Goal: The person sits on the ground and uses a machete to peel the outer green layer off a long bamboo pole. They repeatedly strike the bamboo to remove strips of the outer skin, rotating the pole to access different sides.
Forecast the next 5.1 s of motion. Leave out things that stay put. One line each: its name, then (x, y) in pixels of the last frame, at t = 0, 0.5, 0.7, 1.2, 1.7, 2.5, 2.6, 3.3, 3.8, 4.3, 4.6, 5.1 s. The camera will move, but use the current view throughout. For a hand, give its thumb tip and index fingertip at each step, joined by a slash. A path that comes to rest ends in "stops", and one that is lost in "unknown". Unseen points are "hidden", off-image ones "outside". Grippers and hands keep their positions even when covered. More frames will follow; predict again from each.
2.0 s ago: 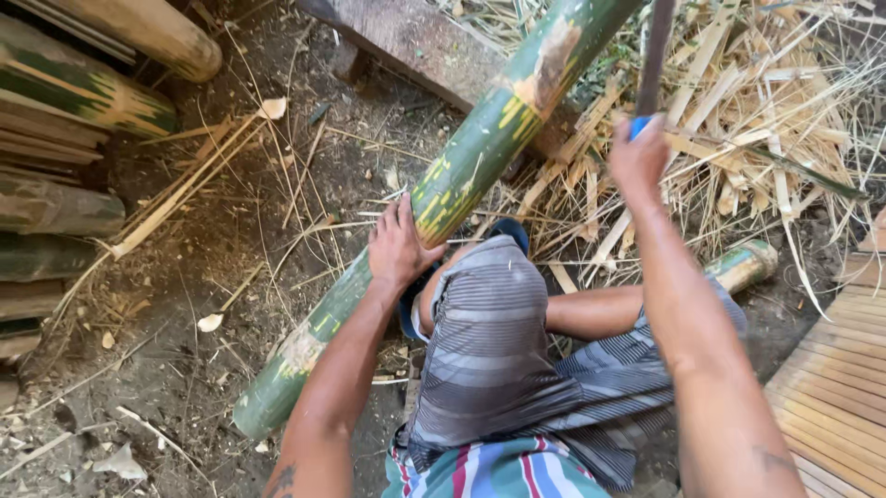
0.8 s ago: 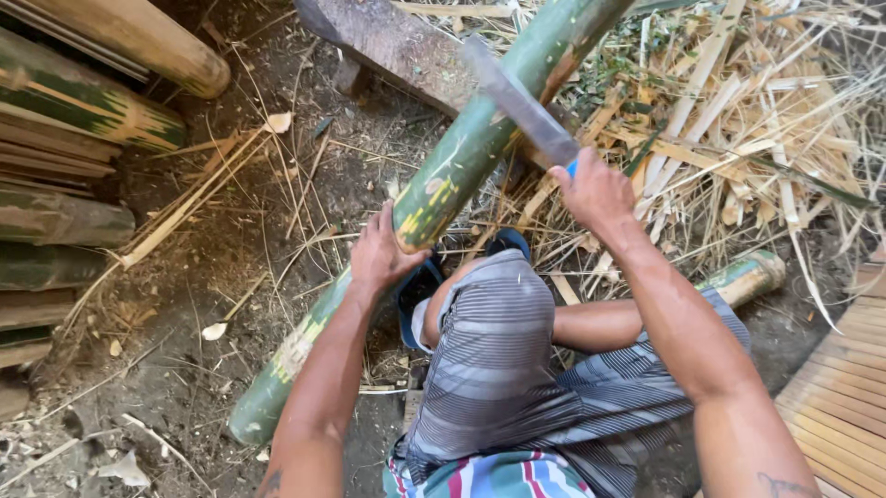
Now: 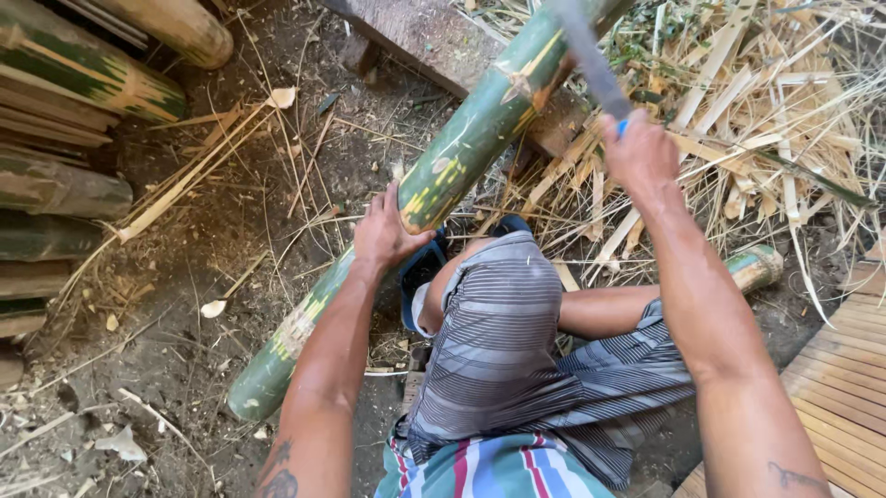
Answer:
long green bamboo pole: (432, 191) (428, 194) (427, 196) (425, 193) (424, 196) (431, 201) (432, 199) (430, 201) (435, 201) (436, 203) (440, 201) (448, 201)
machete with blue handle: (595, 72) (520, 137) (570, 88) (598, 78) (524, 127) (526, 125) (541, 121) (484, 205) (654, 74) (559, 110) (525, 166) (581, 90)
left hand: (432, 238)/(391, 181) (425, 239)/(391, 181) (426, 242)/(387, 184) (420, 239)/(392, 182) (419, 238)/(392, 181) (433, 240)/(395, 191) (433, 238)/(398, 192) (438, 240)/(395, 191) (439, 242)/(396, 192) (442, 245)/(398, 196) (445, 245)/(401, 197) (432, 244)/(419, 191)
right hand: (600, 124)/(625, 140) (553, 182)/(581, 180) (596, 138)/(624, 150) (598, 124)/(617, 144) (565, 174)/(595, 177) (564, 166)/(595, 170) (567, 165)/(597, 168) (541, 212)/(571, 205) (652, 123)/(663, 151) (595, 156)/(625, 165) (574, 197)/(605, 189) (533, 142)/(544, 151)

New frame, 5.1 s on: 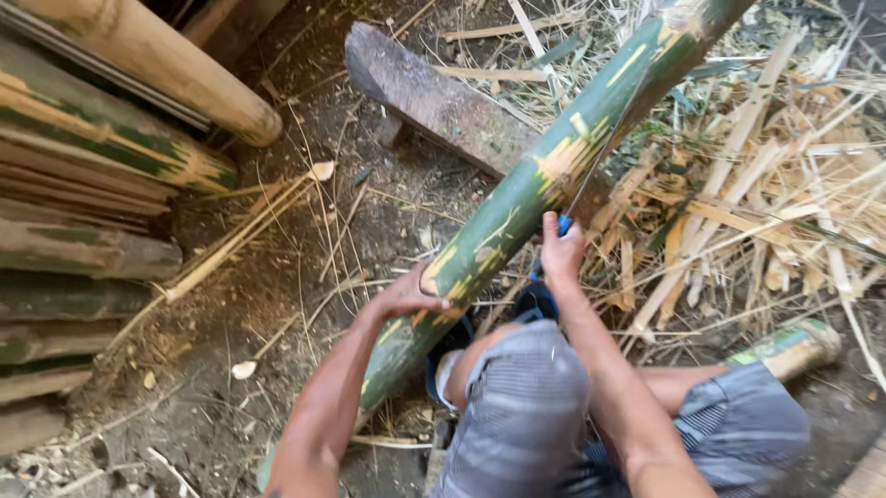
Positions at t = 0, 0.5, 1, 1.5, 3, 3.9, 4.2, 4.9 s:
long green bamboo pole: (464, 266) (423, 240) (417, 248) (417, 248) (415, 245) (408, 247) (413, 248) (421, 252)
machete with blue handle: (595, 166) (550, 135) (494, 204) (491, 221) (545, 140) (485, 199) (633, 133) (526, 181)
left hand: (446, 308)/(436, 253) (425, 291)/(385, 233) (426, 294)/(378, 240) (425, 292)/(379, 239) (419, 290)/(379, 235) (408, 289)/(379, 236) (411, 291)/(384, 237) (417, 303)/(386, 241)
right hand: (549, 212)/(559, 220) (514, 191)/(531, 200) (529, 255)/(554, 248) (542, 232)/(576, 225) (569, 192)/(593, 204) (528, 241)/(559, 240) (620, 174)/(626, 193) (546, 238)/(576, 238)

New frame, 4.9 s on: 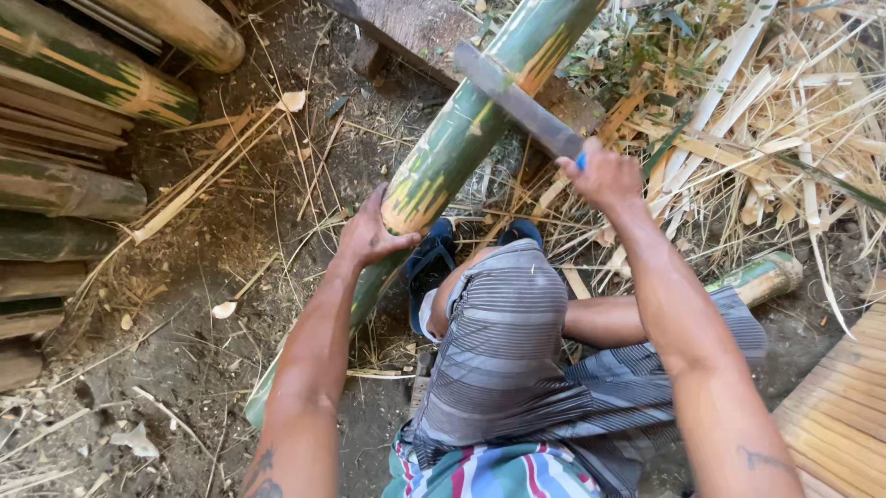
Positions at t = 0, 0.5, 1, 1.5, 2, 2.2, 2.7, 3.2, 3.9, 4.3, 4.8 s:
long green bamboo pole: (418, 194) (421, 193) (430, 199) (427, 202) (436, 202) (436, 202) (438, 207) stops
machete with blue handle: (529, 113) (508, 148) (548, 100) (486, 191) (510, 124) (545, 117) (603, 78) (545, 122) (484, 184) (505, 196) (609, 91)
left hand: (415, 245)/(381, 182) (418, 245)/(382, 183) (431, 246)/(389, 186) (431, 246)/(388, 187) (440, 248)/(396, 191) (438, 245)/(396, 190) (440, 252)/(399, 195) (445, 249)/(400, 195) stops
right hand: (548, 175)/(579, 176) (546, 198)/(574, 188) (568, 154)/(598, 158) (539, 222)/(567, 204) (543, 175)/(570, 178) (559, 181)/(593, 174) (609, 124)/(624, 146) (576, 176)/(603, 181) (536, 209)/(568, 197) (566, 204)/(594, 201) (635, 138)/(658, 153)

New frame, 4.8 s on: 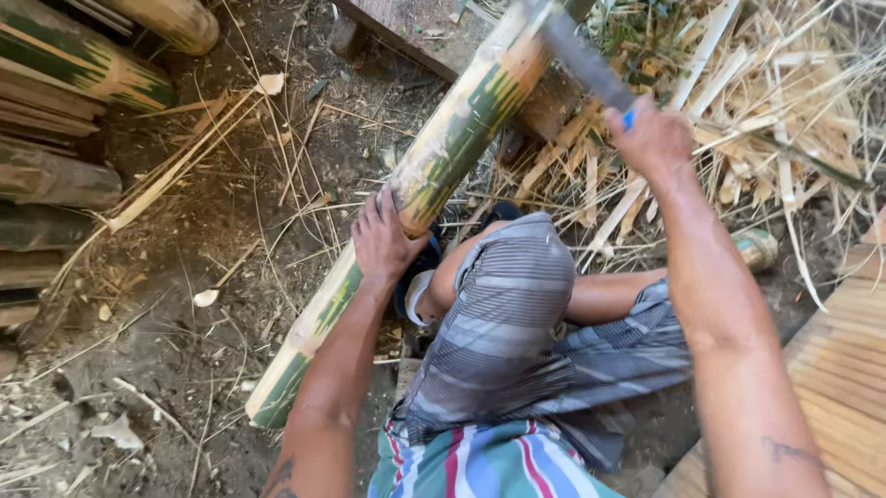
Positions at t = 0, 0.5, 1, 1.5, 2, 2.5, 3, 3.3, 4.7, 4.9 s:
long green bamboo pole: (421, 194) (422, 200) (419, 204) (423, 198) (430, 186) (402, 204) (380, 213) (368, 227) (373, 209) (377, 203)
machete with blue handle: (587, 66) (489, 170) (595, 61) (659, 72) (579, 125) (529, 100) (491, 110) (494, 108) (487, 130) (552, 68)
left hand: (428, 237)/(383, 184) (434, 243)/(391, 195) (433, 247)/(391, 201) (432, 245)/(387, 193) (439, 97)/(446, 118) (386, 155)/(403, 189) (386, 216)/(357, 185) (428, 232)/(382, 161) (413, 219)/(361, 162) (416, 220)/(362, 162)
right hand: (614, 114)/(636, 129) (539, 185)/(572, 172) (599, 101)/(620, 116) (633, 93)/(629, 119) (545, 173)/(554, 189) (522, 162)/(549, 155) (492, 176)/(518, 167) (517, 169)/(542, 159) (538, 154)/(568, 151) (569, 109)/(590, 126)

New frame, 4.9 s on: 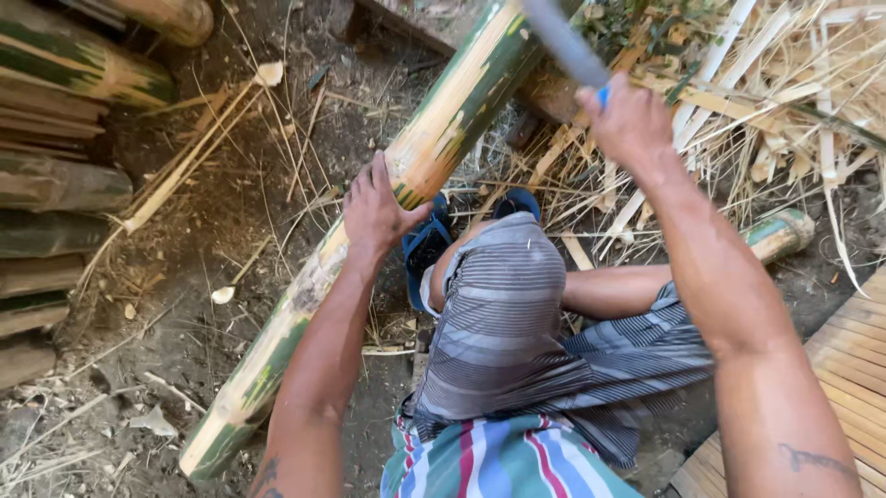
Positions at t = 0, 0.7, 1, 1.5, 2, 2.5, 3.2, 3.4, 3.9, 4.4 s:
machete with blue handle: (570, 47) (547, 65) (564, 63) (673, 29) (600, 60) (681, 25) (536, 77) (486, 125) (635, 23) (482, 126)
left hand: (430, 210)/(374, 152) (424, 207)/(369, 148) (424, 203)/(371, 145) (425, 209)/(370, 151) (423, 205)/(369, 145) (423, 205)/(366, 148) (420, 215)/(365, 150) (416, 213)/(363, 150) (416, 210)/(363, 153) (409, 209)/(352, 150)
right hand: (589, 91)/(612, 108) (570, 116)/(604, 117) (585, 104)/(611, 115) (665, 47)/(674, 64) (592, 91)/(619, 104) (661, 38)/(668, 66) (558, 130)/(586, 136) (544, 133)/(578, 130) (619, 53)/(632, 79) (527, 142)/(558, 139)

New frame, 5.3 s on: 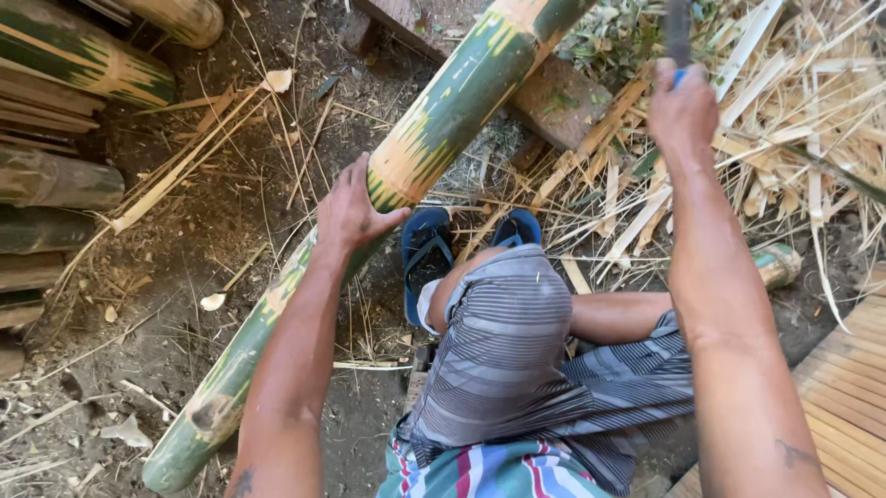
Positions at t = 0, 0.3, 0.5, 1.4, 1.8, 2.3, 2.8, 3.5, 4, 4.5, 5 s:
long green bamboo pole: (385, 191) (383, 182) (383, 186) (382, 180) (381, 180) (381, 178) (374, 173) (385, 196) (391, 197) stops
machete with blue handle: (677, 30) (556, 59) (450, 156) (467, 109) (479, 113) (541, 56) (469, 133) (547, 82) (575, 74) (649, 23) (803, 29)
left hand: (407, 218)/(358, 153) (411, 215)/(351, 148) (413, 211)/(354, 148) (403, 206)/(348, 147) (402, 208)/(347, 150) (403, 205)/(348, 145) (392, 203)/(342, 141) (397, 225)/(358, 157) (410, 224)/(361, 161) (414, 224)/(365, 167) (418, 227)/(370, 170)
right hand: (665, 60)/(668, 86) (570, 111)/(597, 117) (505, 190)/(536, 175) (510, 157)/(545, 151) (527, 159)/(559, 160) (553, 102)/(579, 113) (528, 150)/(559, 153) (570, 151)/(604, 141) (581, 119)/(614, 126) (640, 54)/(668, 78) (794, 34)/(770, 69)

